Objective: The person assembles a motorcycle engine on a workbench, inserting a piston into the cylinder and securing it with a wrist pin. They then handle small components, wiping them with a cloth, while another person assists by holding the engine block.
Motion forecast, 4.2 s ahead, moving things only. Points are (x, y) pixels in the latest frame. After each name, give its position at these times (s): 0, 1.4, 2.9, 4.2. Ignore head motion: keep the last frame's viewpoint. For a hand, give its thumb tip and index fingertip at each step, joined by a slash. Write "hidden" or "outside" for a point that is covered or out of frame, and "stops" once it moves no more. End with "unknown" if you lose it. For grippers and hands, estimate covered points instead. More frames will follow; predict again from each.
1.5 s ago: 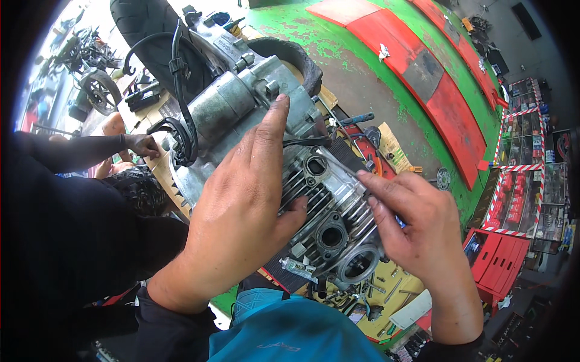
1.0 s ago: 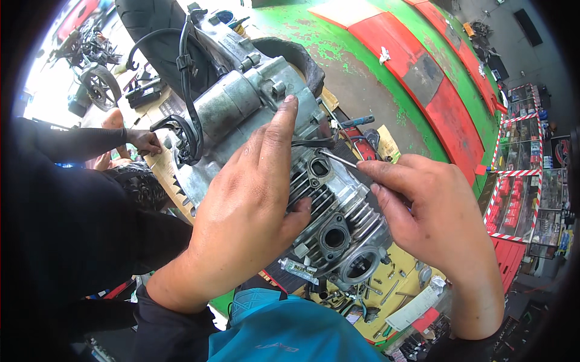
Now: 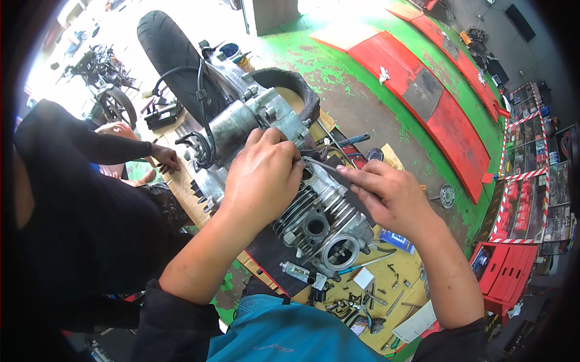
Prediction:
small ring-shaped gasket: hidden hidden (355, 328) (286, 280)
left hand: (298, 165)/(291, 159) (268, 115)/(270, 114) (348, 332)/(351, 325) (284, 285)/(288, 274)
right hand: (360, 190)/(345, 170) (393, 300)/(396, 291) (361, 328)/(361, 319) (294, 284)/(293, 285)

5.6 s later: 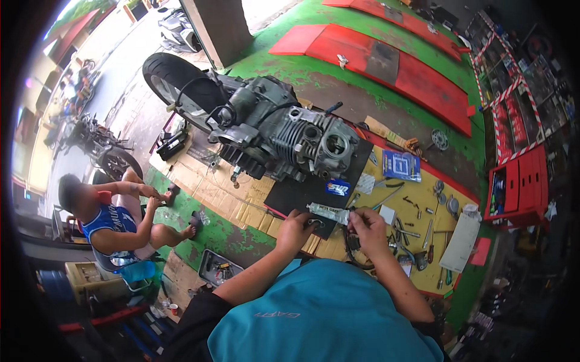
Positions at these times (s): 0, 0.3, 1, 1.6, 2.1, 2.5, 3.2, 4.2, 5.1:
left hand: (316, 225)/(313, 218) (306, 215)/(303, 208) (244, 182)/(241, 171) (230, 172)/(229, 160) (283, 110)/(285, 108) (281, 110)/(283, 108) (278, 109)/(285, 106) (262, 222)/(252, 226) (242, 254)/(236, 246)
right hand: (349, 215)/(350, 220) (319, 110)/(322, 106) (306, 113)/(313, 111) (317, 105)/(326, 112) (264, 209)/(289, 206) (332, 238)/(343, 251) (330, 328)/(329, 332) (384, 282)/(379, 284) (303, 113)/(301, 113)

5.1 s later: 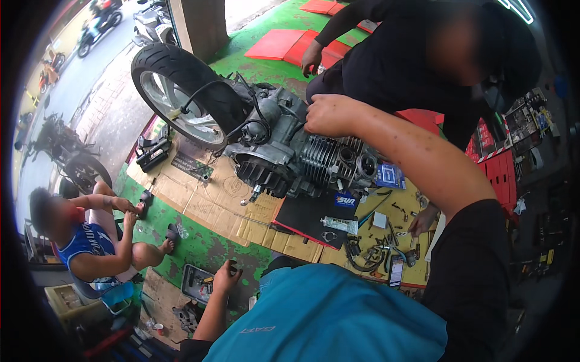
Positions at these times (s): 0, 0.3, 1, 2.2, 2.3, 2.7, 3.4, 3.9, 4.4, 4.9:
silver sealant tube: (340, 224) (340, 224) (340, 224) (366, 228) (372, 239) (392, 236) (393, 220) stops
red-handled screwdriver: (419, 248) (419, 248) (419, 248) (419, 248) (419, 248) (419, 248) (418, 246) (402, 262) (409, 246) (416, 229)
left hand: (241, 271)/(234, 263) (241, 262)/(233, 254) (281, 236)/(281, 230) (322, 246)/(316, 232) (325, 244)/(322, 227) (317, 242)/(316, 224) (332, 253)/(334, 237) (349, 245)/(353, 233) (323, 240)/(314, 214) (322, 243)/(315, 214)
right hand: (322, 130)/(319, 129) (317, 128)/(313, 126) (343, 252)/(349, 250) (358, 236)/(362, 225) (365, 243)/(369, 234) (385, 242)/(389, 237) (412, 246)/(417, 244) (394, 263)/(394, 262) (386, 266)/(387, 267) (405, 227)/(405, 228)

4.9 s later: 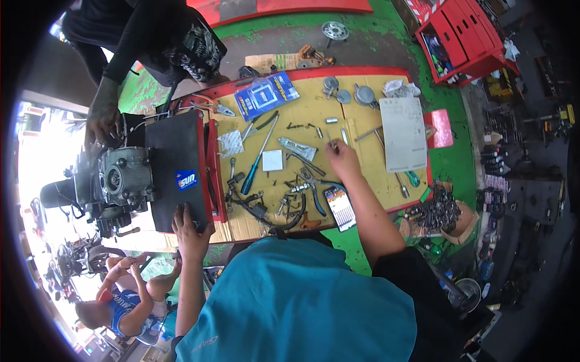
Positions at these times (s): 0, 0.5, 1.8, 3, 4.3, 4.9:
metal cam chain tensioner: (330, 90) (331, 88) (179, 231) (152, 240) (147, 244) (142, 250)
red-handled screwdriver: (333, 148) hidden (179, 241) (152, 244) (145, 251) (144, 255)
left hand: (211, 227)/(185, 205) (218, 224)/(191, 205) (196, 230)/(192, 219) (163, 241)/(160, 233) (166, 242)/(159, 240) (161, 248)/(155, 245)
right hand: (325, 147)/(331, 146) (325, 100)/(332, 87) (210, 228)/(201, 210) (179, 236)/(177, 230) (173, 243)/(167, 240) (170, 252)/(167, 246)

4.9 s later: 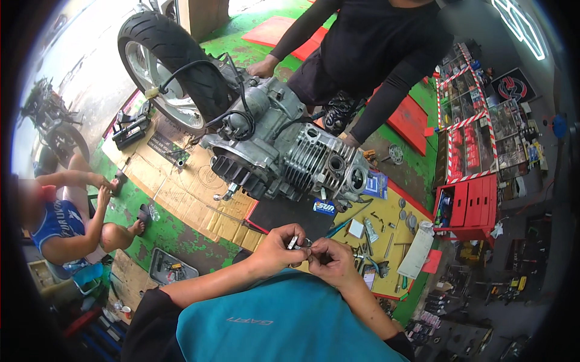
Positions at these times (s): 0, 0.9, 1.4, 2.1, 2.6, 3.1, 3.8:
metal cam chain tensioner: (297, 244) (349, 261) (353, 275) (359, 274) (361, 267) (360, 265) (372, 249)
left hand: (309, 252)/(300, 245) (358, 263)/(350, 262) (361, 275)/(356, 272) (361, 275)/(364, 269) (369, 271)/(367, 263) (366, 270)/(362, 263) (383, 254)/(373, 250)
right hand: (308, 259)/(312, 252) (359, 270)/(362, 266) (366, 282)/(362, 282) (371, 280)/(367, 277) (369, 272)/(369, 271) (367, 276)/(373, 271) (373, 262)/(377, 257)

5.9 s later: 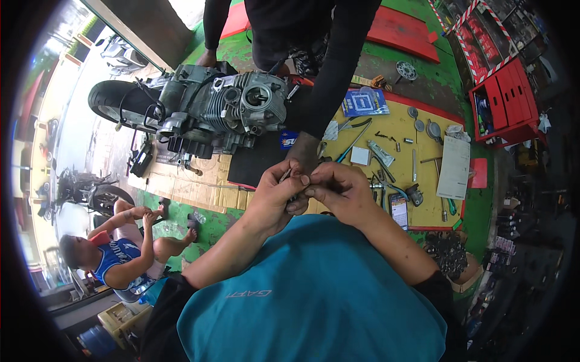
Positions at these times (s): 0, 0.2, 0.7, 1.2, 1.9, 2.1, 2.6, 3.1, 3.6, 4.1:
metal cam chain tensioner: (288, 176) (289, 178) (278, 185) (272, 203) (276, 198) (277, 192) (289, 192) (274, 195) (283, 190) (268, 205)
red-handled screwdriver: hidden hidden (301, 204) (292, 235) (296, 232) (300, 223) hidden hidden hidden (418, 212)
left hand: (303, 178)/(296, 178) (303, 184)/(295, 181) (294, 193)/(282, 190) (288, 218)/(276, 206) (294, 209)/(281, 197) (291, 203)/(283, 191) (296, 203)/(287, 176) (286, 205)/(281, 184) (293, 203)/(288, 181) (279, 215)/(273, 196)
right hand: (308, 191)/(310, 184) (308, 196)/(311, 193) (296, 208)/(299, 195) (288, 236)/(297, 216) (298, 227)/(298, 206) (302, 220)/(302, 202) (357, 184)/(360, 184) (357, 184)/(364, 191) (423, 203)/(429, 190) (423, 197)/(427, 187)

